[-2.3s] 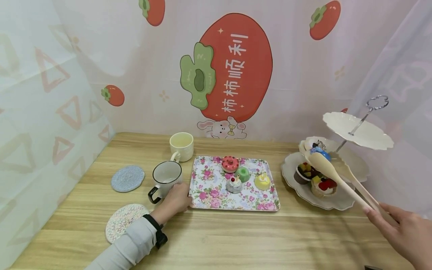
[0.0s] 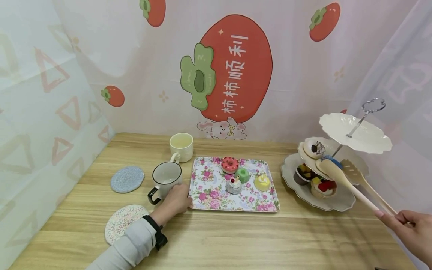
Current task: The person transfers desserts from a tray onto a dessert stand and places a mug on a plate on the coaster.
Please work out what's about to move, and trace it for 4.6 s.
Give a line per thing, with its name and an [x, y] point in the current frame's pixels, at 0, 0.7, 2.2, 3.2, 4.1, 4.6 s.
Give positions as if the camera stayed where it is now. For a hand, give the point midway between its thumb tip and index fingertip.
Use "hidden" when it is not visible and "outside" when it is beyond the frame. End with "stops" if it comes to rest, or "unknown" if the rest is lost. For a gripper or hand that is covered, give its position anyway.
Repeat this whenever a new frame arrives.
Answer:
cream serving tongs: [357, 187] [359, 179] [306, 172] [266, 174] [252, 171] [249, 169]
right hand: [389, 221] [388, 217] [323, 194] [282, 189] [265, 184] [261, 182]

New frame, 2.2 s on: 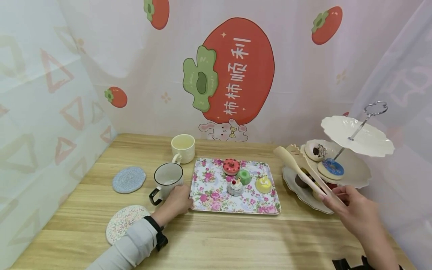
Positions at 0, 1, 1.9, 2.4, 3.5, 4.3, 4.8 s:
cream serving tongs: [308, 174] [268, 176] [253, 172] [250, 170] [244, 172] [252, 171] [264, 173]
red sprinkled donut: [232, 166] [232, 166] [232, 166] [232, 166] [230, 164] [235, 157] [246, 158]
right hand: [325, 197] [283, 191] [267, 186] [263, 184] [259, 185] [265, 184] [277, 191]

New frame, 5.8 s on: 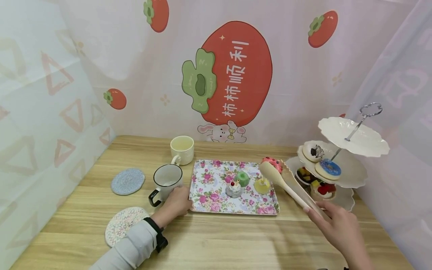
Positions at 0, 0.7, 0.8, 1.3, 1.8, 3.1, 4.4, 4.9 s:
cream serving tongs: [292, 187] [324, 200] [329, 200] [347, 200] [367, 191] [365, 181] [371, 183] [370, 180]
red sprinkled donut: [271, 165] [301, 170] [305, 170] [322, 167] [347, 161] [351, 161] [346, 163] [346, 163]
right hand: [309, 208] [343, 224] [349, 225] [373, 229] [396, 219] [384, 202] [387, 205] [386, 210]

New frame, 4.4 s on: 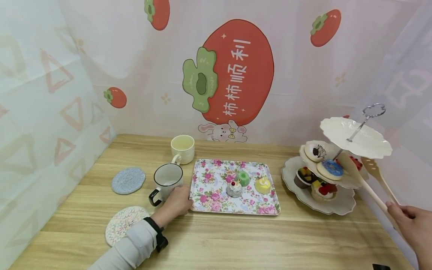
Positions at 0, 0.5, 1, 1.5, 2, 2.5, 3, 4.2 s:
cream serving tongs: [373, 184] [372, 181] [356, 186] [336, 183] [313, 189] [295, 195] [287, 201] [286, 200]
right hand: [388, 206] [388, 211] [378, 216] [359, 221] [333, 221] [312, 216] [303, 221] [300, 220]

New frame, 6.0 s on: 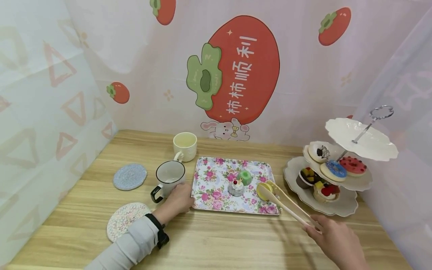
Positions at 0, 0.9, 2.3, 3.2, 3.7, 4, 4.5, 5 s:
cream serving tongs: [289, 205] [280, 205] [281, 205] [277, 210] [284, 206] [284, 211] stops
right hand: [304, 225] [299, 227] [300, 223] [295, 229] [301, 225] [300, 231] stops

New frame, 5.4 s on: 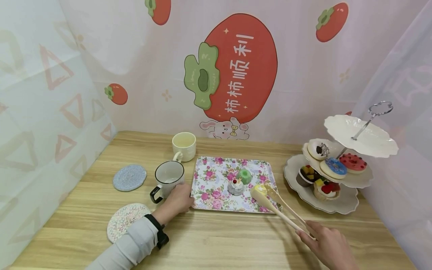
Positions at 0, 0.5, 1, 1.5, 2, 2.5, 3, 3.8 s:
cream serving tongs: [283, 210] [284, 205] [296, 189] [325, 167] [358, 149] [372, 140] [368, 142] [368, 141]
small yellow cake: [259, 192] [260, 188] [270, 171] [291, 144] [319, 122] [339, 116] [337, 122] [335, 124]
right hand: [299, 229] [301, 227] [319, 214] [351, 192] [386, 170] [400, 162] [392, 162] [392, 163]

